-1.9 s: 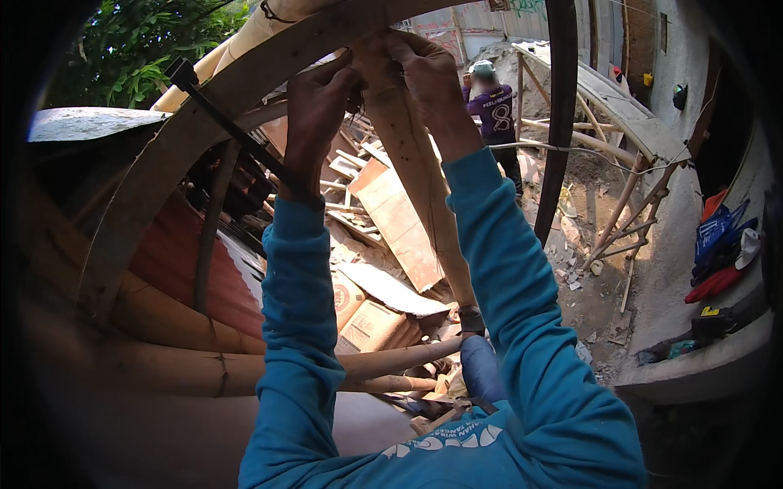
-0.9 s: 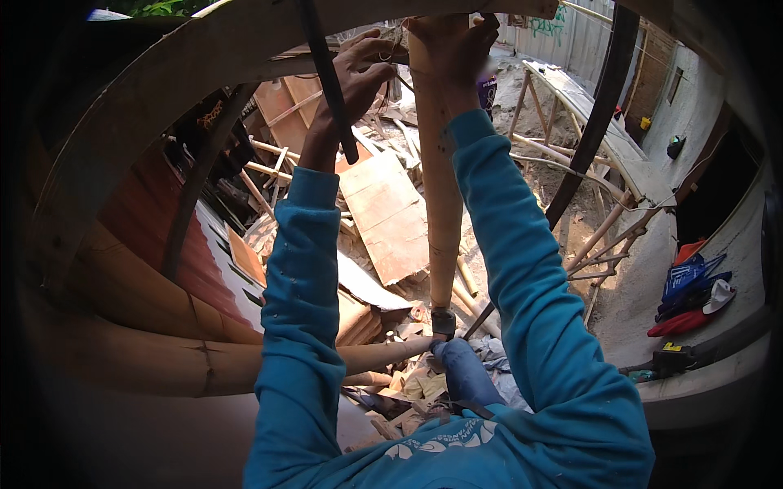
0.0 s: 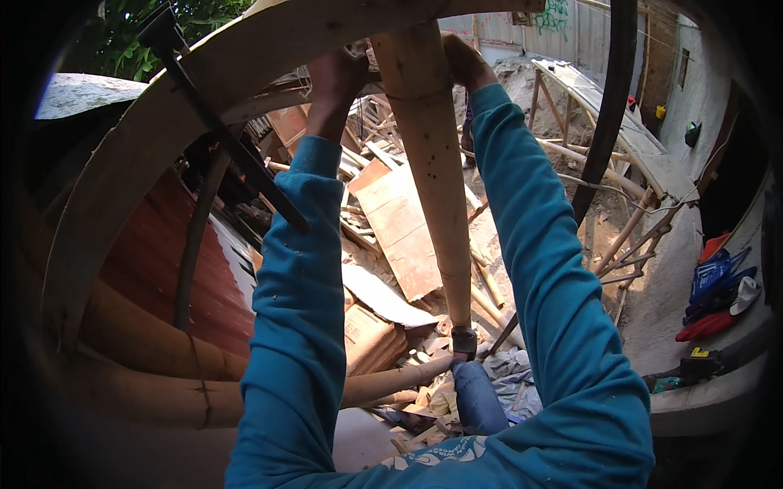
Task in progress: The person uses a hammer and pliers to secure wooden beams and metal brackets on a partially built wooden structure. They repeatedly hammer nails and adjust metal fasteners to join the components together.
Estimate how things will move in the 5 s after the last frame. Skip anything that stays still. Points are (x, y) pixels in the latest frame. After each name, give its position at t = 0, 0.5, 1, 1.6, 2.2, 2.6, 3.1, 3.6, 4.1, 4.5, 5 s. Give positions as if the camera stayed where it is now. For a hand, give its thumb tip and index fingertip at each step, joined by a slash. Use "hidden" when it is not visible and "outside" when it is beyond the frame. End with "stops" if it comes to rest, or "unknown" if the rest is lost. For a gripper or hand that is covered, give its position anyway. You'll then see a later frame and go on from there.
thin metal tie wire: (358, 51) (350, 54) (349, 63) (347, 72) (369, 62) (364, 60) (359, 58) (368, 65) (372, 66) (372, 66) (371, 56)
left hand: (362, 31)/(353, 20) (365, 22)/(360, 12) (371, 24)/(366, 13) (355, 45)/(360, 35) (386, 73)/(371, 54) (398, 37)/(376, 30) (367, 52)/(360, 51) (372, 67)/(370, 59) (376, 64)/(375, 57) (379, 68)/(377, 65) (369, 66)/(365, 62)
right hand: (417, 59)/(407, 48) (419, 43)/(404, 33) (437, 26)/(421, 23) (424, 31)/(406, 28) (426, 14)/(409, 12) (414, 23)/(399, 20) (407, 0)/outside (436, 42)/(435, 39) outside outside outside

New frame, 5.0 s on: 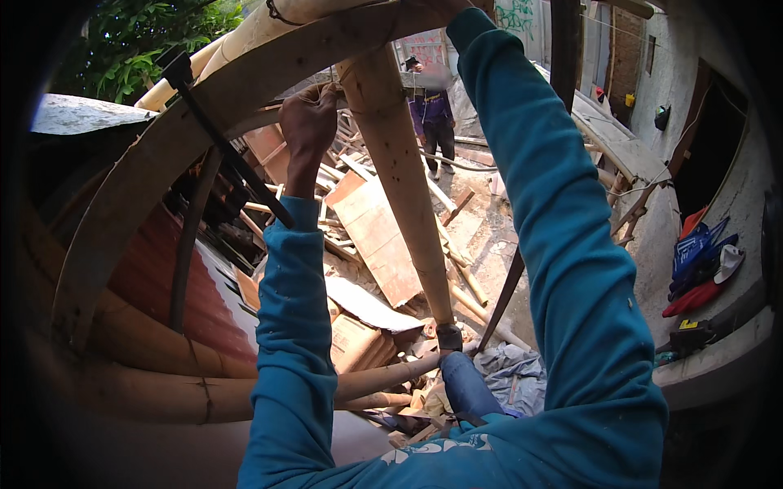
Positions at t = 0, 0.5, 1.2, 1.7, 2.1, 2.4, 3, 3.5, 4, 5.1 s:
thin metal tie wire: (333, 77) (345, 86) (346, 83) (344, 75) (345, 69) (347, 72) (342, 69) (340, 69) (354, 63) (360, 66)
left hand: (331, 87)/(328, 83) (349, 96)/(348, 89) (347, 95)/(344, 89) (344, 79)/(334, 77) (347, 76)/(337, 73) (348, 78)/(340, 75) (339, 71)/(337, 76) (337, 73)/(335, 74) (354, 62)/(358, 63) (365, 65)/(369, 64)
right hand: outside outside outside outside outside outside (393, 9)/outside (407, 8)/outside (418, 12)/(411, 1) (374, 82)/(361, 71)

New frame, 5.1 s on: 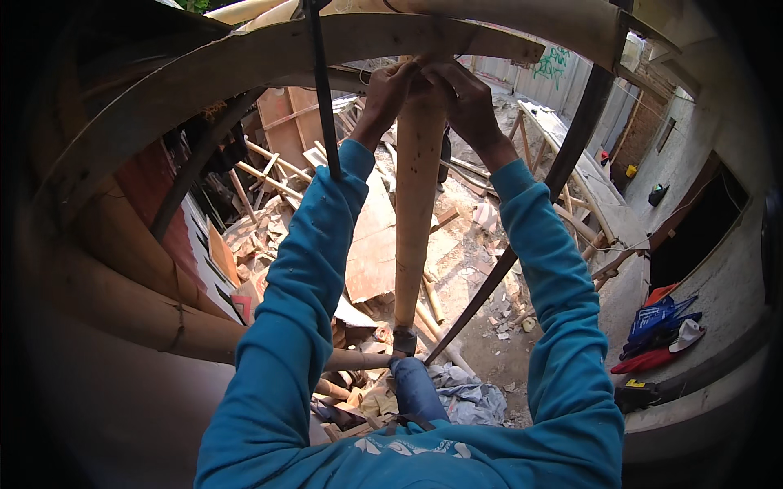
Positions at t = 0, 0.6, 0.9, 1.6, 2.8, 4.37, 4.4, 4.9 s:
left hand: (424, 64)/(425, 65) (403, 73)/(403, 65) (409, 69)/(412, 58) (389, 72)/(397, 65) (396, 65)/(390, 59) (406, 82)/(394, 57) stops
right hand: (430, 81)/(424, 68) (478, 60)/(460, 50) (484, 66)/(471, 61) (489, 71)/(470, 82) (481, 78)/(452, 84) (428, 105)/(420, 108) (435, 100)/(425, 102) (436, 43)/(441, 45)

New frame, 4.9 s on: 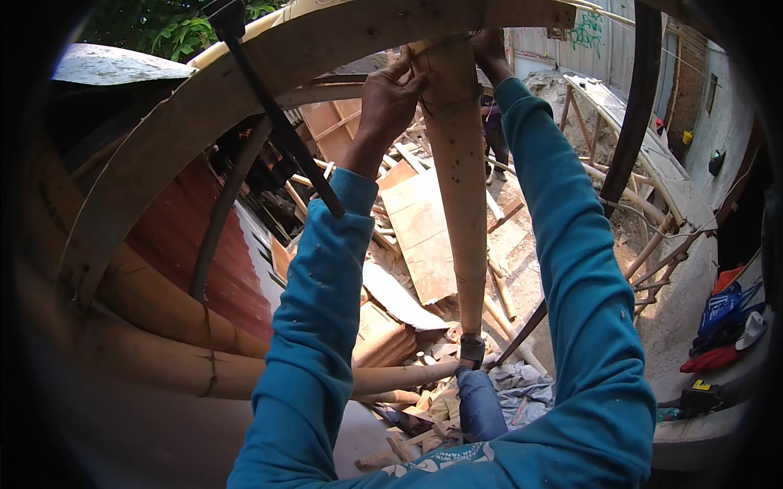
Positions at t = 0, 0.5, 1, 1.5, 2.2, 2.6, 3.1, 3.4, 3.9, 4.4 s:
thin metal tie wire: (426, 50) (404, 55) (423, 69) (422, 58) (476, 42) (468, 37) (472, 37) (468, 43) (485, 55) hidden
left hand: (428, 75)/(414, 54) (404, 63)/(403, 50) (418, 94)/(407, 66) (409, 77)/(406, 56) (462, 32)/(467, 42) (455, 43)/(453, 44) (437, 47)/(421, 45) (420, 90)/(415, 78) (391, 83)/(400, 82) (416, 57)/(411, 47)
right hand: (454, 26)/(461, 26) (456, 12)/(464, 5) (451, 6)/outside (464, 4)/outside (479, 33)/(475, 39) (476, 45)/(474, 44) (478, 42)/(473, 43) (482, 42)/(474, 39) (492, 56)/(488, 51) (457, 59)/(486, 50)

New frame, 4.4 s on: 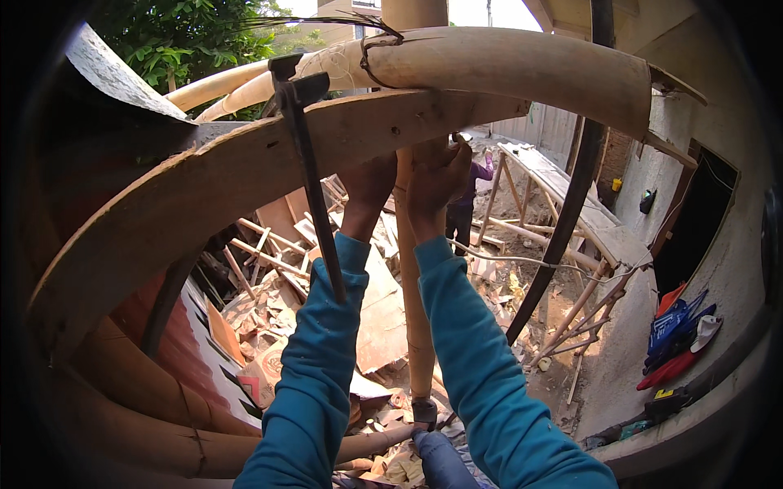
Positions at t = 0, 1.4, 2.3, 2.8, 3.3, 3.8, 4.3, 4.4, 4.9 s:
left hand: (389, 140)/(385, 129) (364, 133)/(353, 117) (339, 125)/(323, 115) (336, 136)/(325, 120) (345, 131)/(339, 112) (306, 125)/(302, 111) (341, 128)/(336, 111) (331, 126)/(325, 115) (326, 116)/(325, 94)
right hand: (426, 145)/(452, 137) (420, 150)/(432, 139) (415, 153)/(426, 141) (421, 151)/(433, 137) (423, 151)/(435, 136) (418, 151)/(432, 137) (411, 152)/(427, 139) (407, 152)/(426, 138) (417, 148)/(432, 134)

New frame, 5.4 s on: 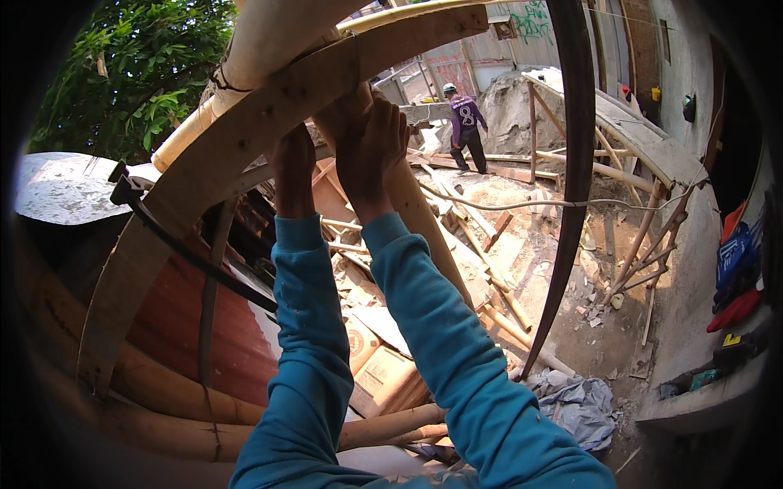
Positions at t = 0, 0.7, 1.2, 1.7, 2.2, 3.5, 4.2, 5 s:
left hand: (294, 105)/(284, 91) (302, 90)/(300, 79) (324, 83)/(321, 73) (318, 80)/(311, 69) (293, 85)/(289, 78) (262, 132)/(247, 103) (267, 129)/(242, 106) (270, 131)/(240, 103)
right hand: (358, 116)/(368, 95) (367, 77)/(384, 66) (382, 26)/(393, 26) (370, 24)/(379, 24) (384, 29)/(391, 31) (376, 25)/(375, 26) (369, 20)/(366, 20) (373, 25)/(367, 24)

